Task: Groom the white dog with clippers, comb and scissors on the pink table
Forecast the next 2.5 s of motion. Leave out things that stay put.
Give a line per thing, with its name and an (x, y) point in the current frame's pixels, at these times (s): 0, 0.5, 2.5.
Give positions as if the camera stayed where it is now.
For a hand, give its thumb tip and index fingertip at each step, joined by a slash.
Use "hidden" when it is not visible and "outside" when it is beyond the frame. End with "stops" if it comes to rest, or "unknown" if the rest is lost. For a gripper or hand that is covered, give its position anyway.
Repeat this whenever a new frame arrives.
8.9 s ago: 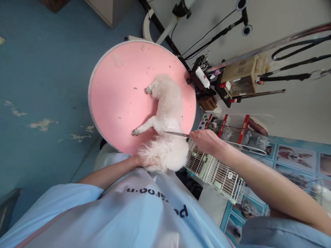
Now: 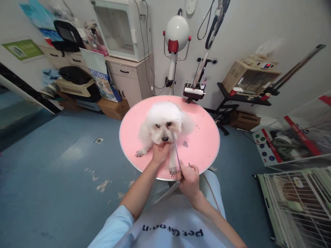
metal comb with purple spine: (175, 150) (190, 146) (217, 118)
silver grooming scissors: (169, 191) (202, 195) (212, 146)
left hand: (171, 143)/(169, 146) (166, 129)/(169, 132) (169, 141)/(167, 141)
right hand: (183, 172)/(178, 161) (189, 168)/(186, 170) (216, 136)/(212, 128)

